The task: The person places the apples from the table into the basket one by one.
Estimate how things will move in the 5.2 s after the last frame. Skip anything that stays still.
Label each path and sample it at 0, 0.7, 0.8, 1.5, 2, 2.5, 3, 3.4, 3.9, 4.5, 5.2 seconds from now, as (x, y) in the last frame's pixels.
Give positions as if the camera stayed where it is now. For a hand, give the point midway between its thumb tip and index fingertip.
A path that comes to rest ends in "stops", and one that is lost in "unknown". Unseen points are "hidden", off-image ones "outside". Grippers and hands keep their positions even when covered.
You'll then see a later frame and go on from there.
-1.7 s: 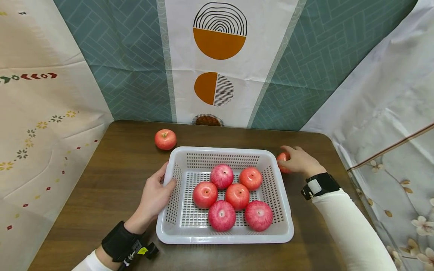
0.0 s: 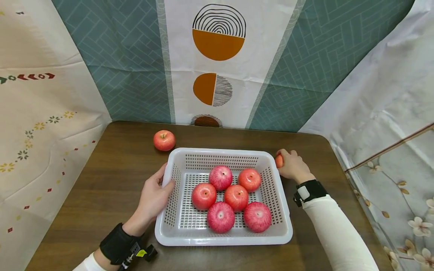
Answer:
red-orange apple: (283, 162) (283, 163) (283, 163) (287, 159) (294, 145) (266, 149) (221, 176) (196, 206) (190, 210) (184, 217) (183, 219)
right hand: (273, 162) (274, 163) (274, 164) (280, 160) (285, 145) (259, 147) (213, 175) (185, 209) (178, 213) (172, 220) (174, 220)

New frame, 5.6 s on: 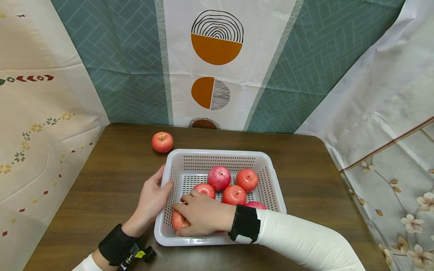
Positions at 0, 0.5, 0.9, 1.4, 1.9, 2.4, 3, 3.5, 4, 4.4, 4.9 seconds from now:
left hand: (168, 172) (168, 172) (169, 172) (168, 171) (169, 172) (168, 171) (166, 169) (151, 146) (153, 132) (164, 133) (175, 137)
right hand: (174, 221) (174, 220) (182, 207) (230, 182) (276, 178) (268, 184) stops

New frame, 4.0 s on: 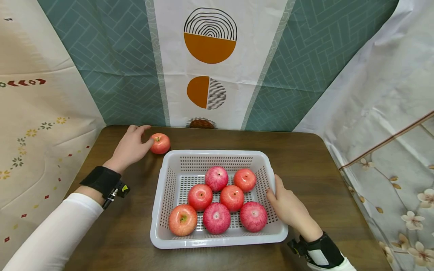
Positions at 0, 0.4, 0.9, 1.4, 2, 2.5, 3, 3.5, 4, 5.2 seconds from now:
red apple: (159, 144) (159, 144) (167, 142) (165, 142) (165, 143) (165, 143) (164, 143) (164, 138) (164, 129) (184, 163)
left hand: (149, 133) (160, 135) (172, 138) (167, 140) (165, 143) (166, 144) (165, 144) (166, 139) (165, 128) (188, 167)

